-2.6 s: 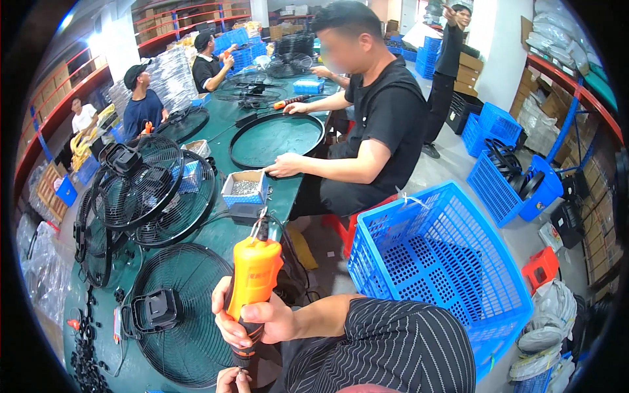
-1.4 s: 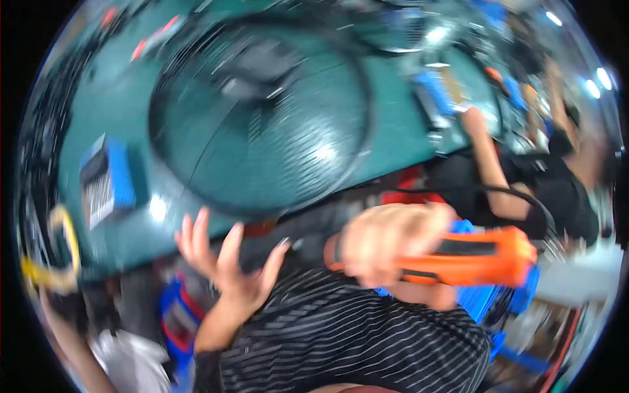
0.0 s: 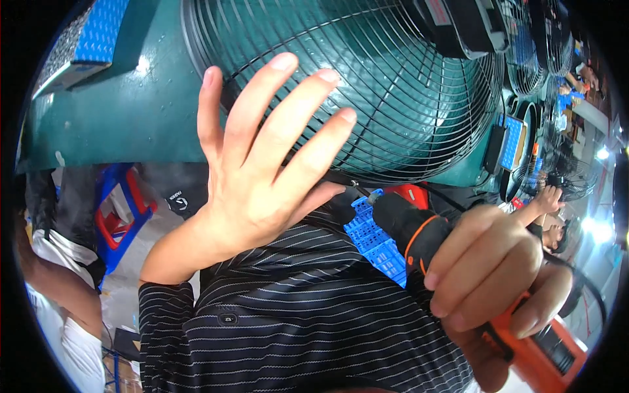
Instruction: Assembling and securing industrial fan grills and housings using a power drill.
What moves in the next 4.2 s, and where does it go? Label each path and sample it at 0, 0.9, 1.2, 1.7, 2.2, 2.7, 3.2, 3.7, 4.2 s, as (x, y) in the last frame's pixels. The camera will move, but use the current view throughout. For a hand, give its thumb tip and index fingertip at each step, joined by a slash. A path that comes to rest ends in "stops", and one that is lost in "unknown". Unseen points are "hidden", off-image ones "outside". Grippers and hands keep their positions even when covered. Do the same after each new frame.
orange and black electric screwdriver: (472, 280) (481, 261) (511, 248) (503, 235) (497, 229) (474, 167) (500, 159) (499, 180) (497, 202)
black fan grill with motor: (359, 69) (350, 69) (361, 58) (369, 55) (431, 73) hidden hidden hidden hidden
small silver screw: hidden hidden (355, 185) (338, 170) (393, 230) hidden hidden hidden hidden
left hand: (333, 183)/(339, 116) (315, 180)/(352, 123) (278, 158)/(350, 92) (263, 153)/(328, 83) (345, 207)/(474, 161) unknown
right hand: outside/(547, 352) (491, 360)/(550, 271) (535, 307)/(583, 219) (532, 247)/(536, 221) (517, 231)/(520, 213) (496, 173)/(495, 150) (500, 171)/(491, 146) (501, 166)/(493, 139) (517, 214)/(518, 188)

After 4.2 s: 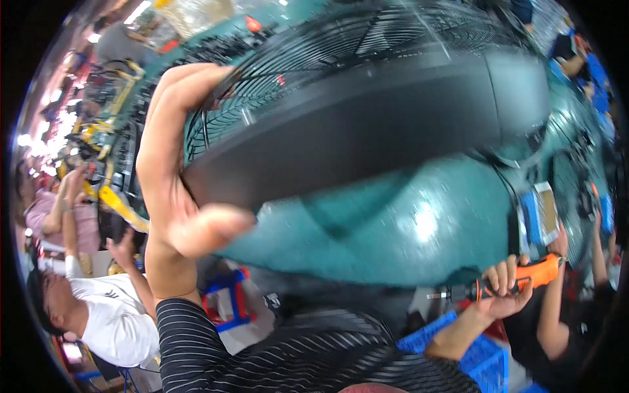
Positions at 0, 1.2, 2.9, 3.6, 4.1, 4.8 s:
orange and black electric screwdriver: (506, 281) (486, 289) (383, 328) (360, 306) (318, 282) (316, 279)
black fan grill with motor: (364, 108) (372, 227) (372, 227) (372, 227) (367, 223) (373, 234)
small silver screw: hidden hidden (333, 317) (318, 278) (294, 272) hidden
left hand: (263, 232)/(220, 70) (214, 196)/(212, 188) (331, 319)/(337, 311) (332, 290)/(318, 272) (318, 283)/(321, 252) (323, 256)/(321, 247)
right hand: (532, 281)/(526, 257) (511, 302)/(507, 259) (402, 363)/(417, 314) (356, 349)/(367, 306) (307, 315)/(311, 256) (321, 297)/(299, 236)

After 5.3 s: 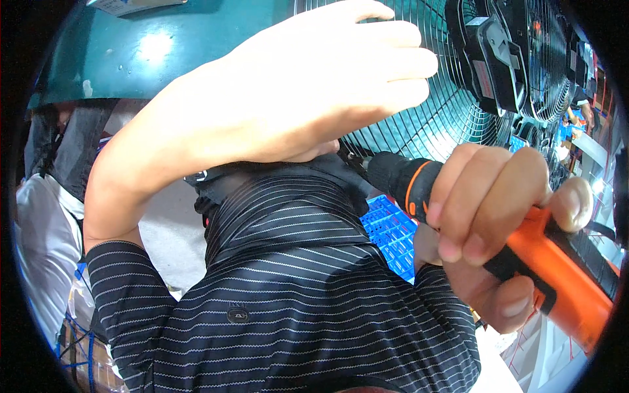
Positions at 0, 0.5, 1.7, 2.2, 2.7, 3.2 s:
orange and black electric screwdriver: (496, 231) (494, 277) (520, 122) (519, 209) (526, 185) (532, 189)
black fan grill with motor: (423, 88) (412, 52) (419, 44) stops
left hand: (370, 111)/(403, 92) (332, 125)/(407, 88) (287, 134)/(241, 53) outside outside outside
right hand: (503, 331)/(585, 207) (443, 327)/(489, 286) (534, 103)/(521, 95) (514, 184)/(527, 179) (522, 168)/(533, 168) (531, 178)/(544, 177)

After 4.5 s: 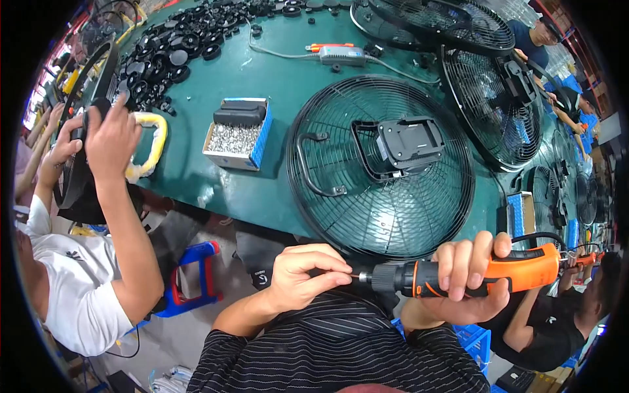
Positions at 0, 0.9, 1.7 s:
orange and black electric screwdriver: (462, 275) (416, 267) (358, 234)
black fan grill with motor: (381, 167) (381, 167) (353, 190)
small silver screw: (350, 275) (338, 246) (313, 232)
left hand: (344, 278)/(345, 269) (337, 265)/(326, 239) (309, 200)/(314, 174)
right hand: (507, 283)/(503, 244) (436, 301)/(449, 249) (363, 265)/(364, 209)

